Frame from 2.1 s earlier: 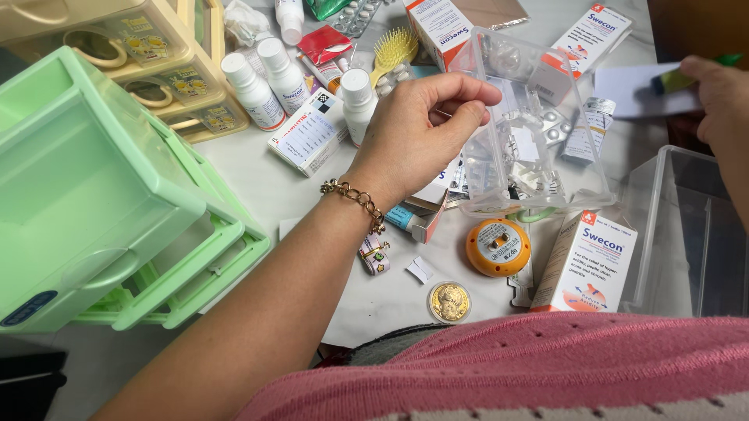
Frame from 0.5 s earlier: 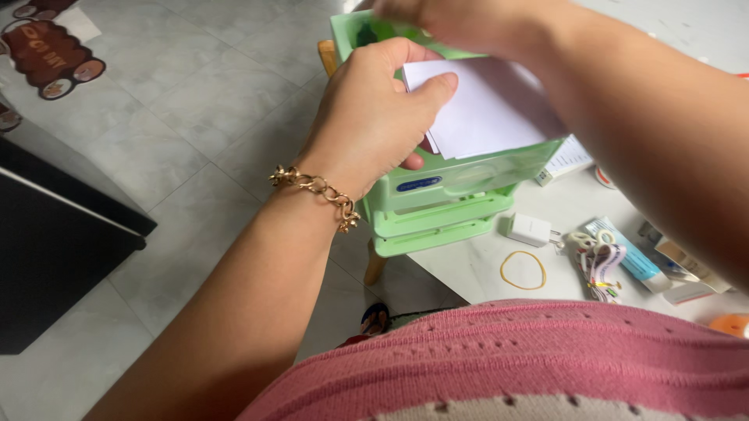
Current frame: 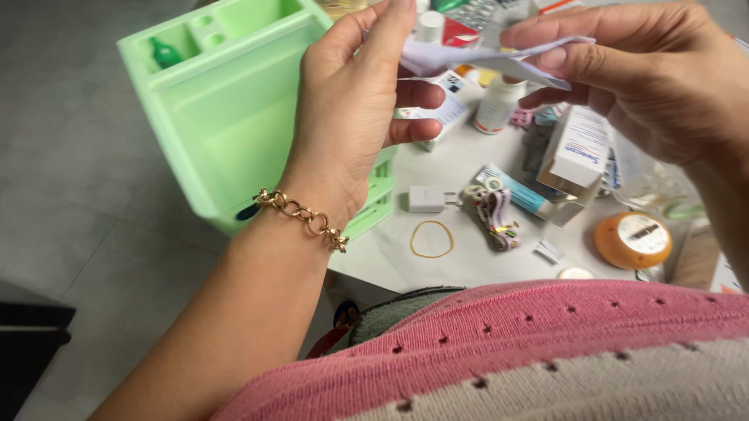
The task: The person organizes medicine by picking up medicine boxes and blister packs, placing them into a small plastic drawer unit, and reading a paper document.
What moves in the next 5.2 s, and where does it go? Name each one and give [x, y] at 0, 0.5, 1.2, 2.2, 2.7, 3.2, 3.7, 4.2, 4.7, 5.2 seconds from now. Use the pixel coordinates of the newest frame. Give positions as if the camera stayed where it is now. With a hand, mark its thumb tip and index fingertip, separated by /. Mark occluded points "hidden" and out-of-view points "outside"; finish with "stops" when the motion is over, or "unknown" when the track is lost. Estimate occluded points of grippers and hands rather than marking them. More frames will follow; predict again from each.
folded white paper document: [491, 58] [573, 69] [530, 91] [595, 139] [623, 145] [622, 142] [531, 181] [511, 184] [578, 210] [547, 190]
clear plastic drawer with small items: [655, 178] [655, 178] [655, 178] [655, 178] [655, 178] [655, 178] [655, 178] [655, 178] [663, 125] [649, 118]
left hand: outside/[422, 24] [501, 77]/[510, 104] [463, 58]/[484, 84] [535, 155]/[536, 159] [527, 160]/[533, 105] [513, 189]/[546, 126] [492, 125]/[493, 125] [489, 157]/[451, 108] [584, 192]/[516, 117] [524, 175]/[534, 132]
right hand: [558, 57]/[534, 43] [603, 64]/[616, 41] [560, 136]/[515, 108] [595, 41]/[576, 59] [615, 45]/[584, 52] [613, 52]/[584, 50] [514, 146]/[492, 142] [547, 123]/[550, 94] [618, 132]/[649, 110] [638, 136]/[645, 91]

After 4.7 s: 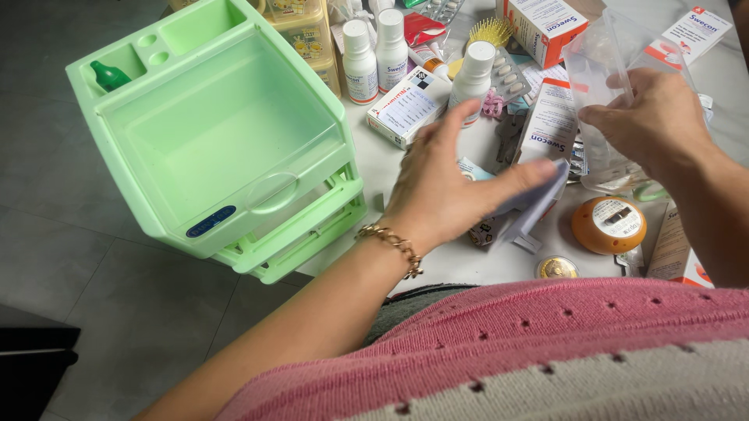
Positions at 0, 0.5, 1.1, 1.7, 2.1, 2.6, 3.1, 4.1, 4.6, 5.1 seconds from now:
folded white paper document: [532, 199] [505, 180] [527, 166] [500, 155] [490, 150] [492, 142] [484, 136] [461, 163] [455, 136] [442, 97]
clear plastic drawer with small items: [626, 105] [608, 98] outside [706, 154] [680, 134] stops
light blue booklet: hidden hidden hidden hidden hidden hidden hidden [455, 89] [489, 76] [510, 102]
stained folded printed papers: hidden hidden [579, 90] [579, 90] [579, 92] [542, 69] [559, 52] [564, 58] [537, 146] [498, 191]
orange and white Swecon box: [543, 26] [543, 26] [543, 26] [543, 26] [543, 26] [543, 26] [525, 8] [546, 25] [563, 37] [563, 37]
left hand: [534, 180]/[469, 109] [482, 167]/[488, 123] [470, 170]/[504, 145] [500, 129]/[494, 140] [466, 153]/[473, 133] [466, 143]/[475, 125] [459, 141]/[443, 98] [432, 114]/[438, 123] [504, 123]/[479, 115] [498, 118]/[464, 101]
right hand: [582, 115]/[613, 91] [599, 118]/[603, 73] [734, 138]/[722, 99] [646, 93]/[669, 78] [548, 86]/[572, 73] [528, 89]/[550, 89] [568, 58]/[593, 29] [584, 48]/[584, 27] [492, 90]/[484, 124] [537, 80]/[483, 113]

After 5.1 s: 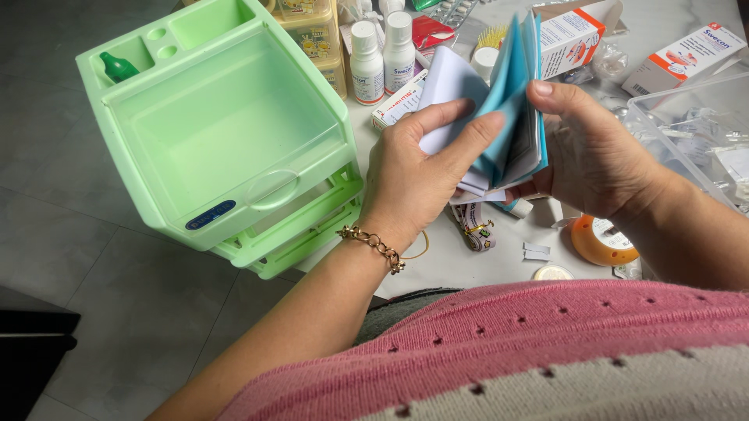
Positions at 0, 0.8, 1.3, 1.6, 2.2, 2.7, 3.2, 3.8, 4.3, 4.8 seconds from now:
folded white paper document: [445, 99] [427, 106] [438, 57] [451, 97] [452, 88] [406, 70] [421, 105] [396, 114] hidden hidden
light blue booklet: [513, 108] [514, 123] [517, 122] [521, 114] [511, 112] [506, 103] [490, 124] [454, 134] [462, 209] [425, 234]
stained folded printed papers: [491, 195] [490, 209] [466, 183] [485, 203] [485, 207] [535, 192] [544, 198] [611, 74] [471, 147] [451, 203]
left hand: [499, 123]/[467, 104] [421, 97]/[443, 92] [413, 35]/[414, 24] [457, 102]/[399, 39] [435, 84]/[429, 89] [378, 45]/[371, 53] [468, 110]/[454, 111] [438, 118]/[434, 105] [464, 103]/[503, 111] [466, 170]/[489, 169]
right hand: [541, 87]/[486, 117] [563, 81]/[506, 95] [541, 101]/[497, 105] [543, 88]/[495, 102] [523, 99]/[481, 116] [530, 106]/[519, 113] [528, 109]/[510, 116] [599, 43]/outside [471, 151]/[485, 88] [445, 266]/[421, 89]

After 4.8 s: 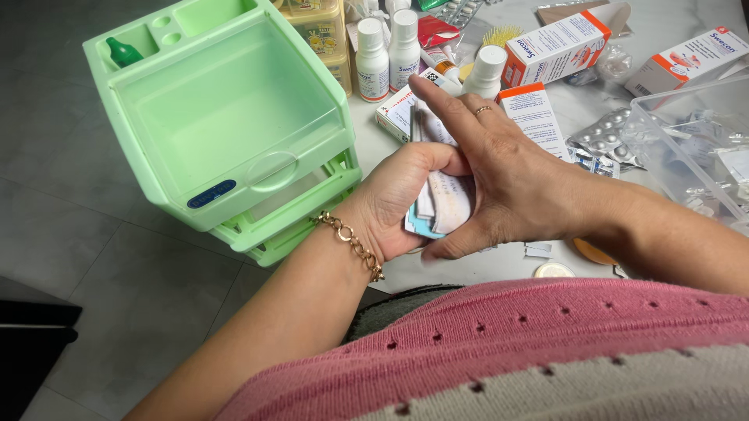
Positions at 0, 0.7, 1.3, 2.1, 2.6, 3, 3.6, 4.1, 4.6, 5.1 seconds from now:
clear plastic drawer with small items: [700, 143] [700, 143] [700, 143] outside [582, 191] [391, 287] [320, 281] [279, 251] [266, 273] [177, 333]
light blue booklet: [421, 222] [448, 262] [408, 295] [452, 267] [350, 369] [229, 357] [170, 199] [176, 301] outside [311, 395]
stained folded printed papers: [445, 181] [428, 190] [389, 224] [500, 204] [342, 305] [222, 311] [193, 258] [169, 214] [170, 406] [340, 312]
left hand: [464, 160]/[487, 160] [308, 200]/[311, 185] [379, 236]/[394, 242] [495, 206]/[496, 203] [324, 301]/[316, 252] [233, 300]/[224, 298] [243, 243]/[209, 232] [244, 258]/[213, 238] [117, 415]/[180, 292] [323, 329]/[307, 251]
right hand: [440, 253]/[420, 76] [455, 193]/[438, 181] [417, 224]/[405, 221] outside [660, 124]/[645, 114] [436, 216]/[427, 205] [409, 210]/[411, 201] [340, 195]/[360, 196] [341, 251]/[363, 224] [363, 337]/[354, 297]

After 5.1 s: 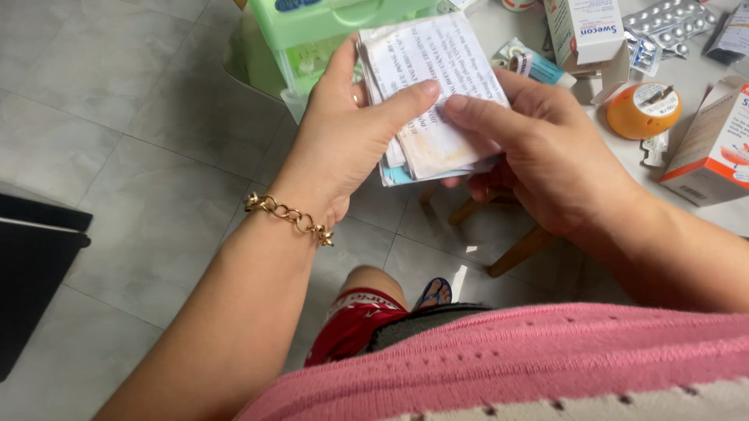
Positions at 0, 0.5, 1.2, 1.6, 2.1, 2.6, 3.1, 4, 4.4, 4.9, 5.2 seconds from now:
clear plastic drawer with small items: [318, 72] [318, 72] [318, 72] [318, 72] [318, 72] [318, 72] [318, 72] [318, 72] [318, 72] [409, 43] [384, 31]
empty clear plastic drawer: hidden hidden hidden hidden [620, 170] [630, 135] outside outside outside stops
light blue booklet: [398, 175] [452, 204] [473, 171] [551, 152] [531, 174] [556, 171] [533, 114] [516, 94] [555, 99] [541, 82] [538, 83]
stained folded printed papers: [433, 94] [475, 122] [477, 120] [571, 100] [567, 100] [589, 88] [569, 14] [565, 16] [543, 18] [517, 12] [514, 20]
left hand: [427, 92]/[397, 44] [478, 85]/[498, 112] [486, 104]/[491, 118] [572, 94]/[593, 98] [563, 119]/[596, 123] [600, 97]/[606, 124] [577, 9]/[601, 24] [558, 6]/[577, 13] [546, 17]/[530, 30] [417, 34]/[366, 51] [422, 32]/[374, 90]
right hand: [462, 102]/[440, 89] [493, 130]/[461, 115] [533, 152]/[561, 153] [625, 163]/[635, 178] [627, 171]/[634, 189] [646, 161]/[647, 167] outside [743, 41]/outside [583, 10]/[547, 17] [543, 5]/[517, 5] [539, 9]/[521, 19]

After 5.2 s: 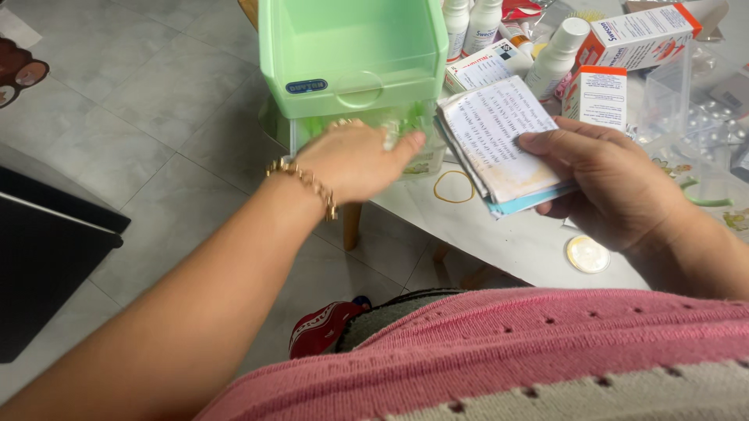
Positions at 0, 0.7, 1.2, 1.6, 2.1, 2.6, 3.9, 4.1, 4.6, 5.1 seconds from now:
clear plastic drawer with small items: [374, 138] [375, 189] [385, 201] [387, 199] [376, 157] [363, 134] [343, 126] stops
light blue booklet: [527, 201] [375, 206] hidden hidden hidden hidden hidden hidden hidden hidden
stained folded printed papers: [506, 140] [378, 159] [345, 153] [346, 155] [341, 136] hidden hidden hidden hidden hidden
blue and white ointment tube: hidden hidden hidden hidden hidden hidden [545, 133] [489, 127] [475, 156] [191, 76]
left hand: [417, 138]/[373, 175] [328, 211]/[322, 182] [331, 232]/[323, 195] [340, 216]/[314, 176] [354, 180]/[275, 131] [333, 150]/[279, 76] [372, 164]/[363, 137] [306, 117]/[240, 77] [461, 133]/[458, 119] [130, 19]/[169, 33]
right hand: [529, 136]/[517, 137] [398, 156]/[405, 162] [349, 153]/[372, 155] [366, 172]/[399, 155] [441, 193]/[457, 92] [397, 139]/[405, 83] [543, 167]/[565, 160] [507, 162]/[518, 145] [495, 176]/[481, 194] [454, 57]/[432, 69]

